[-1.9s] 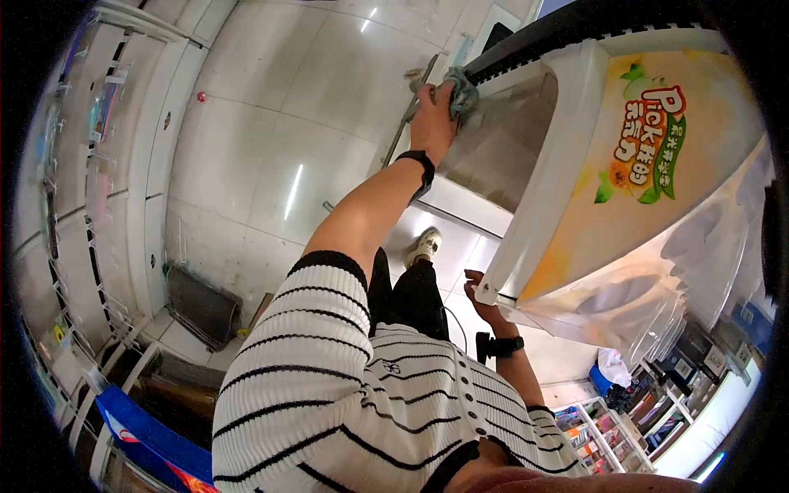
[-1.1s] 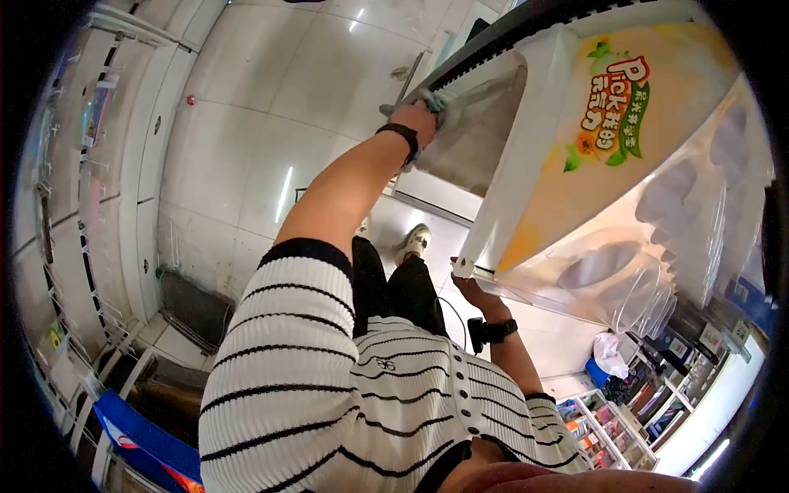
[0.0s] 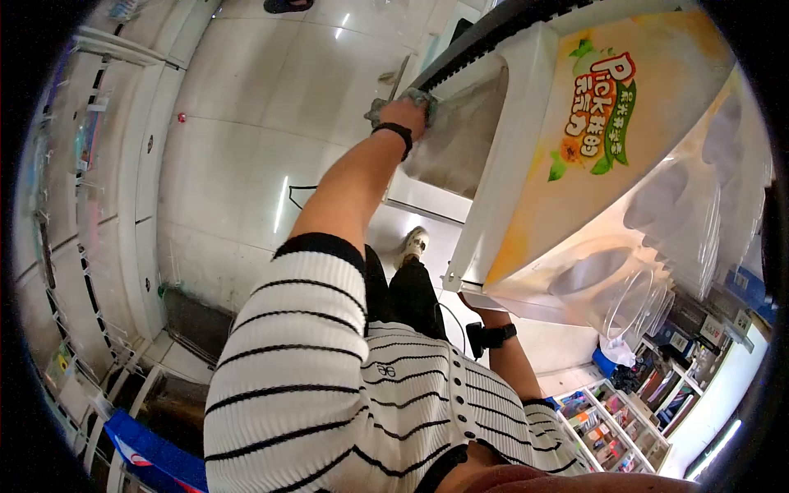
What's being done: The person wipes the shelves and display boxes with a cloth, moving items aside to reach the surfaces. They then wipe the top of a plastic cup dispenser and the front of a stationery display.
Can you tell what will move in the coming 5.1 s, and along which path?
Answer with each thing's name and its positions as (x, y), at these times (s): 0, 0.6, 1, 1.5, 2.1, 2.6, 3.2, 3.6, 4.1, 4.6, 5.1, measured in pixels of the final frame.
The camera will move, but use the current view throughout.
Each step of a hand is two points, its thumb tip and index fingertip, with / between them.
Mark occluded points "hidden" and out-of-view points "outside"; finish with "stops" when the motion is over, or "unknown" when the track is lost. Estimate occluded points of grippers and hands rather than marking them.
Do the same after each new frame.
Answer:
blue and grey striped cloth: (413, 105) (400, 129) (402, 97) (377, 177) (284, 282) (285, 290) (308, 241) (494, 98) (534, 33) (514, 109) (478, 220)
left hand: (415, 114)/(423, 100) (401, 153)/(415, 132) (413, 112)/(423, 99) (369, 197)/(380, 164) (277, 282)/(262, 260) (275, 290)/(258, 269) (298, 251)/(283, 214) (452, 118)/(510, 46) (485, 37)/(544, 24) (460, 127)/(519, 104) (399, 247)/(491, 233)
right hand: (449, 285)/(452, 269) (462, 284)/(464, 270) (467, 280)/(470, 267) (492, 234)/(500, 224) (485, 219)/(491, 209) (495, 201)/(500, 195) (504, 273)/(503, 264) (523, 299)/(521, 290) (511, 315)/(515, 302) (515, 315)/(520, 301) (512, 305)/(516, 291)

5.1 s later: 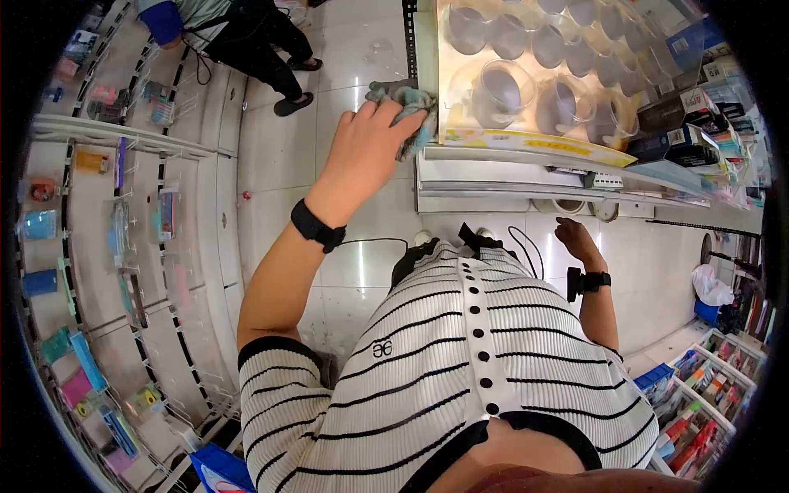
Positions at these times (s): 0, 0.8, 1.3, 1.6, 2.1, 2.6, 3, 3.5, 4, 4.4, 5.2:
blue and grey striped cloth: (411, 111) (414, 156) (426, 164) (427, 163) (427, 160) (427, 162) (426, 165) (470, 206) (501, 180) (496, 181) (495, 206)
left hand: (381, 146)/(420, 113) (379, 179)/(418, 141) (404, 179)/(429, 138) (404, 181)/(431, 138) (402, 182)/(428, 136) (408, 180)/(431, 138) (405, 183)/(424, 139) (432, 223)/(483, 190) (421, 210)/(451, 171) (418, 198)/(431, 179) (434, 190)/(438, 174)
right hand: (555, 233)/(556, 221) (609, 200)/(604, 185) (605, 183)/(612, 161) (600, 175)/(612, 162) (597, 176)/(611, 161) (595, 176)/(611, 163) (595, 176)/(610, 164) (535, 222)/(533, 179) (570, 194)/(570, 188) (587, 192)/(589, 194) (545, 212)/(538, 188)

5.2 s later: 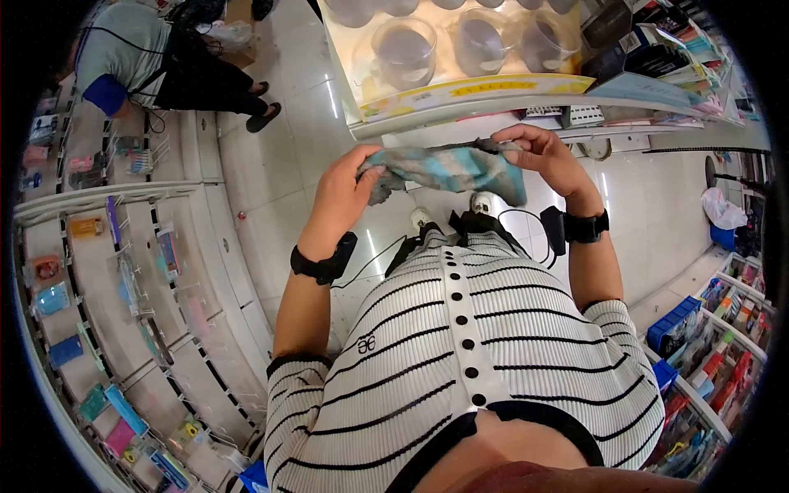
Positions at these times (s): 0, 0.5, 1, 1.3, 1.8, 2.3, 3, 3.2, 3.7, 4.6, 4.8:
blue and grey striped cloth: (446, 169) (490, 160) (557, 165) (563, 167) (541, 162) (490, 143) (532, 117) (518, 122) (469, 127) (487, 127) (532, 121)
left hand: (379, 169)/(379, 153) (415, 168)/(401, 157) (521, 179)/(519, 170) (528, 198)/(524, 183) (468, 167)/(465, 161) (438, 135)/(440, 110) (487, 131)/(505, 106) (469, 141)/(488, 111) (412, 153)/(431, 122) (434, 153)/(440, 114) (480, 141)/(495, 107)
right hand: (504, 163)/(491, 139) (549, 142)/(538, 127) (590, 158)/(585, 127) (603, 161)/(601, 136) (585, 149)/(584, 132) (547, 130)/(544, 102) (571, 131)/(568, 101) (560, 134)/(558, 103) (522, 136)/(509, 106) (544, 128)/(530, 101) (584, 122)/(572, 98)

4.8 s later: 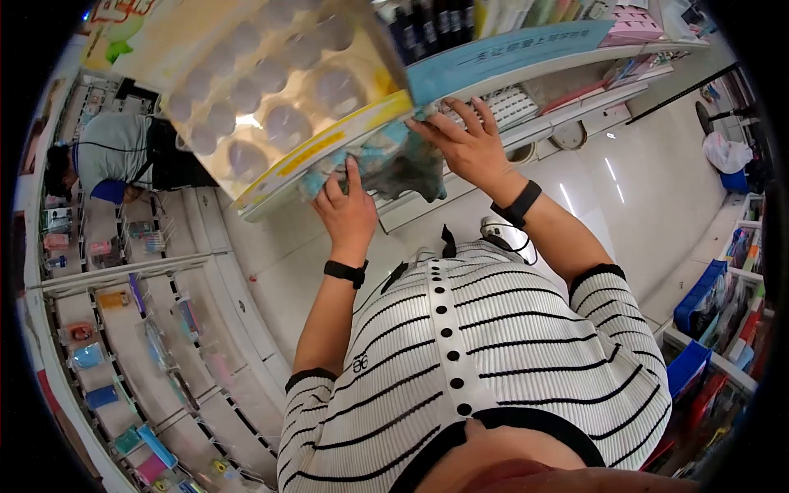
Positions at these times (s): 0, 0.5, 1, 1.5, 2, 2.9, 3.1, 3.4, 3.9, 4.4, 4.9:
blue and grey striped cloth: (390, 159) (504, 101) (566, 84) (563, 70) (496, 86) (474, 98) (437, 100) (460, 92) (470, 87) (446, 90) (438, 99)
left hand: (361, 192)/(351, 160) (465, 135)/(464, 96) (524, 95)/(546, 72) (503, 85)/(534, 58) (427, 113)/(452, 83) (410, 122)/(431, 92) (385, 138)/(401, 107) (393, 131)/(409, 99) (402, 119)/(421, 77) (401, 117)/(416, 79) (390, 115)/(383, 77)
right hand: (448, 134)/(411, 119) (555, 93)/(533, 73) (596, 82)/(587, 58) (596, 60)/(605, 34) (539, 88)/(528, 47) (505, 97)/(506, 45) (460, 111)/(433, 76) (500, 86)/(486, 45) (516, 77)/(507, 30) (481, 88)/(460, 50) (477, 83)/(455, 50)

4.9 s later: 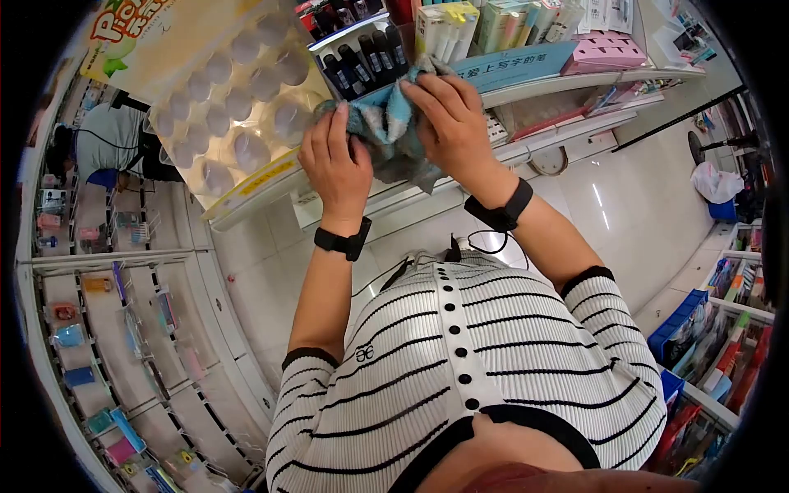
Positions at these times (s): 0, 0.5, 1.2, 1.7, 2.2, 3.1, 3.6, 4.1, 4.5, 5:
blue and grey striped cloth: (391, 128) (375, 133) (381, 136) (361, 138) (368, 142) (386, 140) (419, 123) (403, 139) (459, 115) (525, 106)
left hand: (351, 140)/(342, 107) (354, 140)/(335, 110) (352, 145)/(340, 116) (359, 146)/(340, 115) (355, 142)/(342, 116) (352, 143)/(340, 117) (353, 143)/(344, 119) (347, 140)/(349, 116) (388, 127)/(403, 107) (478, 109)/(503, 95)
right hand: (429, 114)/(404, 85) (400, 126)/(375, 101) (417, 122)/(390, 99) (380, 142)/(344, 118) (394, 139)/(360, 111) (418, 121)/(390, 98) (493, 82)/(478, 59) (440, 105)/(417, 83) (523, 83)/(512, 53) (573, 70)/(570, 46)

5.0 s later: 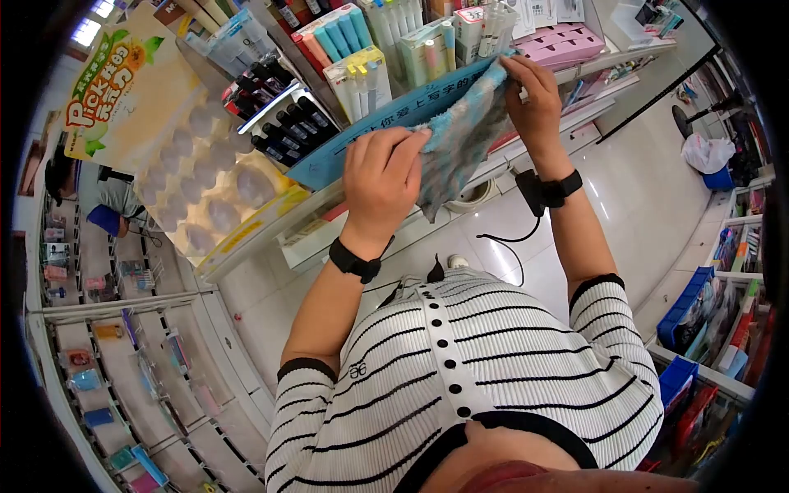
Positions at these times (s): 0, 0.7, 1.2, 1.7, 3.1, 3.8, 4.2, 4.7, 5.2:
blue and grey striped cloth: (460, 136) (457, 139) (404, 165) (384, 171) (397, 173) (408, 176) (431, 161) (460, 151) (445, 153)
left hand: (408, 151)/(425, 134) (404, 161)/(417, 142) (346, 186)/(346, 164) (338, 195)/(337, 179) (347, 192)/(353, 170) (353, 187)/(356, 163) (361, 179)/(360, 163) (400, 162)/(399, 149) (382, 174)/(396, 147)
right hand: (514, 80)/(504, 56) (497, 89)/(488, 68) (470, 119)/(455, 100) (412, 126)/(388, 111) (435, 148)/(432, 122) (443, 135)/(439, 122) (476, 117)/(476, 104) (495, 106)/(501, 91) (479, 112)/(489, 93)

